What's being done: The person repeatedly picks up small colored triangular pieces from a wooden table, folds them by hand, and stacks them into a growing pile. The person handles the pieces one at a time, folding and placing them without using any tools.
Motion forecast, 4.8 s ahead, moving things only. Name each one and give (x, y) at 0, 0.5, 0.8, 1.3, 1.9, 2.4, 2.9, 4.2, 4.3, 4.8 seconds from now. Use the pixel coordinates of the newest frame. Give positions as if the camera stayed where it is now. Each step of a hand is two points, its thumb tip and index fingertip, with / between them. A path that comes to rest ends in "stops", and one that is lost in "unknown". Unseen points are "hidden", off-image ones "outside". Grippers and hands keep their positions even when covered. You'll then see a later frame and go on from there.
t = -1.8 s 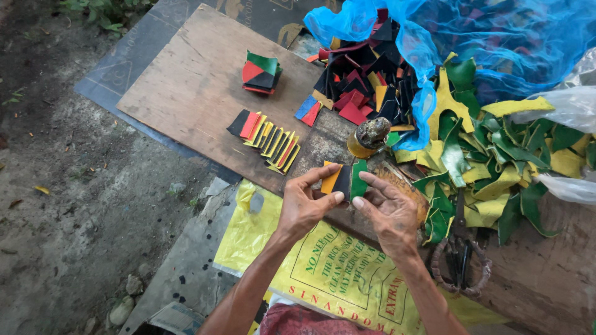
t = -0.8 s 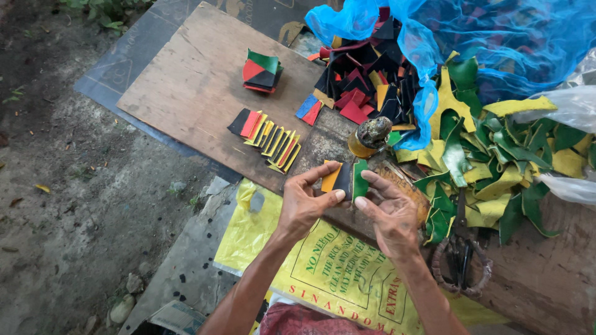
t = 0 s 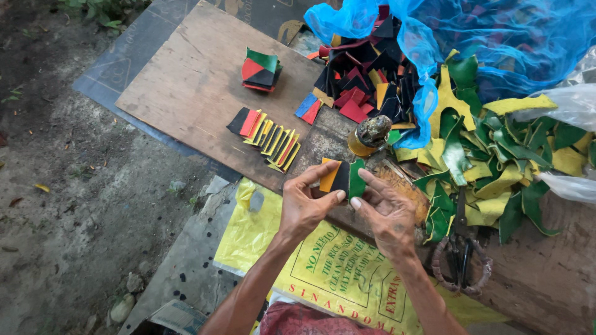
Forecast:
orange, black and green patch: (342, 177) (343, 177) (343, 178) (344, 182) (344, 183) (344, 187) (343, 193) (341, 199) stops
left hand: (344, 193)/(338, 162) (343, 193)/(336, 162) (343, 196)/(337, 165) (343, 194)/(338, 168) (343, 195)/(338, 168) (342, 198)/(339, 172) (346, 202)/(342, 177) (340, 198)/(337, 176) (339, 198)/(337, 176) (340, 194)/(335, 181)
right hand: (355, 203)/(362, 171) (356, 202)/(363, 171) (354, 205)/(362, 172) (354, 203)/(360, 176) (353, 205)/(359, 177) (354, 207)/(360, 180) (355, 198)/(367, 175) (355, 199)/(356, 185) stops

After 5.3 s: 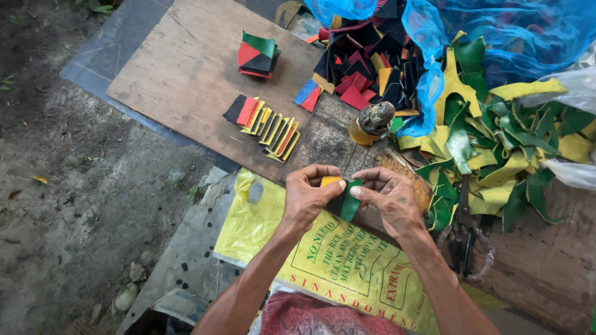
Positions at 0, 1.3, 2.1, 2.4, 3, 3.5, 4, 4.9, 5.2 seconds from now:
orange, black and green patch: (344, 192) (340, 198) (342, 194) (338, 193) (340, 190) (339, 185) (340, 185) (334, 181) (330, 183)
left hand: (342, 183)/(338, 172) (344, 187)/(339, 168) (342, 188)/(337, 168) (344, 187)/(337, 171) (338, 181)/(331, 168) (339, 178)/(334, 164) (343, 178)/(337, 163) (330, 170)/(320, 150) (321, 171)/(313, 156)
right hand: (355, 191)/(356, 177) (349, 198)/(354, 170) (354, 196)/(359, 167) (350, 194)/(357, 168) (351, 190)/(346, 186) (353, 187)/(357, 165) (350, 186)/(358, 167) (352, 175)/(365, 146) (344, 170)/(360, 141)

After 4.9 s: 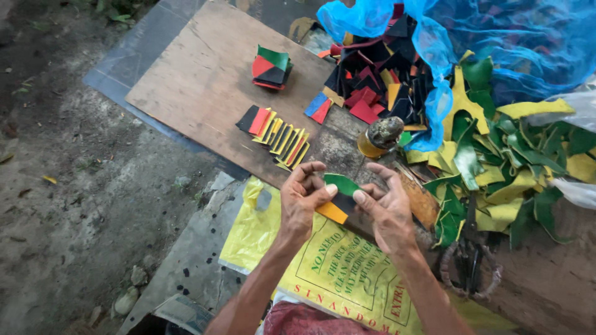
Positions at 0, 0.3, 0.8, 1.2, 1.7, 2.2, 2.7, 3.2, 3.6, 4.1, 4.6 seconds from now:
orange, black and green patch: (339, 197) (335, 199) (267, 63) (263, 71) stops
black and red patch: (253, 120) (253, 120) (253, 120) (253, 120) (253, 120) (248, 124) (239, 124) (195, 142) (255, 175) (302, 197) (314, 191)
green leather strip: hidden hidden hidden hidden hidden hidden hidden (197, 131) (254, 165) (309, 194) (366, 182)
left hand: (335, 189)/(326, 167) (326, 189)/(318, 173) (253, 46)/(251, 37) (249, 52)/(235, 32) (239, 140)/(241, 110) (238, 132)/(243, 113) (232, 115)/(229, 97) (173, 128)/(169, 120) (241, 156)/(240, 144) (294, 178)/(296, 167) (305, 177)/(304, 170)
right hand: (357, 194)/(370, 165) (349, 188)/(366, 159) (355, 188)/(363, 168) (353, 190)/(359, 172) (300, 163)/(297, 139) (274, 144)/(256, 107) (245, 135)/(242, 96) (232, 134)/(218, 103) (267, 170)/(262, 152) (312, 201)/(305, 174) (373, 193)/(379, 173)

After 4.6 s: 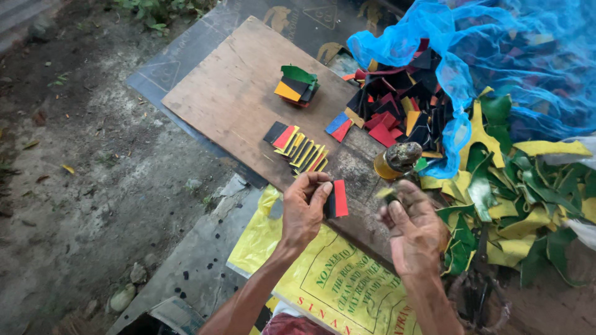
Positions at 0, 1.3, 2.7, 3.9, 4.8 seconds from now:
black and red patch: (335, 199) (361, 201) (359, 203) (359, 205) (359, 210)
green leather strip: (388, 196) (384, 202) (382, 203) (380, 206) (380, 211)
left hand: (329, 184)/(328, 178) (367, 214)/(369, 189) (369, 213)/(367, 190) stops
right hand: (394, 207)/(401, 188) (381, 217)/(388, 189) (379, 219)/(386, 190) (373, 220)/(379, 194) (377, 220)/(382, 200)

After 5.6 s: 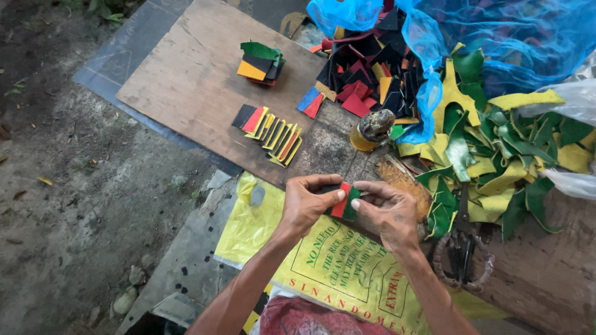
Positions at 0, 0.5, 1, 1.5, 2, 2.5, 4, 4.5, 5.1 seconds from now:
green leather strip: (352, 203) (351, 203) (351, 205) (350, 204) (351, 204) (352, 206) (360, 208) (359, 191) (349, 182)
left hand: (343, 193)/(340, 179) (345, 195)/(340, 179) (342, 191)/(339, 182) (343, 191)/(339, 181) (346, 190)/(341, 181) (350, 192)/(343, 181) (347, 190)/(343, 177) (344, 175)/(336, 163) (339, 175)/(329, 161)
right hand: (356, 205)/(358, 186) (353, 202)/(355, 185) (358, 197)/(361, 184) (357, 198)/(360, 183) (359, 196)/(366, 185) (360, 195)/(376, 176) (358, 196)/(358, 195) (365, 189)/(355, 187) (353, 198)/(347, 194)

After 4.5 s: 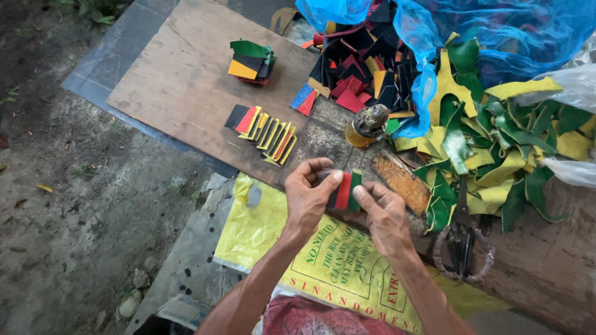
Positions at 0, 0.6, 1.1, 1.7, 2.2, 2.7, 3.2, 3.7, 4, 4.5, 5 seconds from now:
black and red patch: (339, 191) (332, 190) (315, 210) (244, 74) (237, 73) stops
green leather strip: (355, 190) (345, 182) (326, 198) (247, 59) (239, 57) stops
second black and red patch: (241, 118) (241, 118) (241, 118) (241, 118) (241, 118) (241, 118) (241, 126) (200, 116) (215, 144) (273, 177) (296, 196)
tapered green leather strip: hidden hidden hidden hidden hidden hidden hidden (183, 99) (201, 126) (276, 173) (306, 202)
left hand: (339, 174)/(331, 163) (334, 174)/(324, 161) (301, 184)/(300, 167) (226, 55)/(220, 53) (204, 112)/(199, 88) (225, 140)/(223, 111) (224, 125)/(228, 112) (160, 99)/(154, 89) (179, 123)/(177, 111) (260, 171)/(264, 157) (296, 196)/(286, 175)
right hand: (360, 188)/(351, 186) (349, 197)/(343, 193) (332, 215)/(331, 215) (347, 185)/(349, 171) (351, 178)/(347, 191) (261, 157)/(265, 132) (253, 139)/(234, 103) (232, 134)/(209, 93) (233, 114)/(220, 92) (279, 183)/(278, 153) (314, 204)/(303, 183)

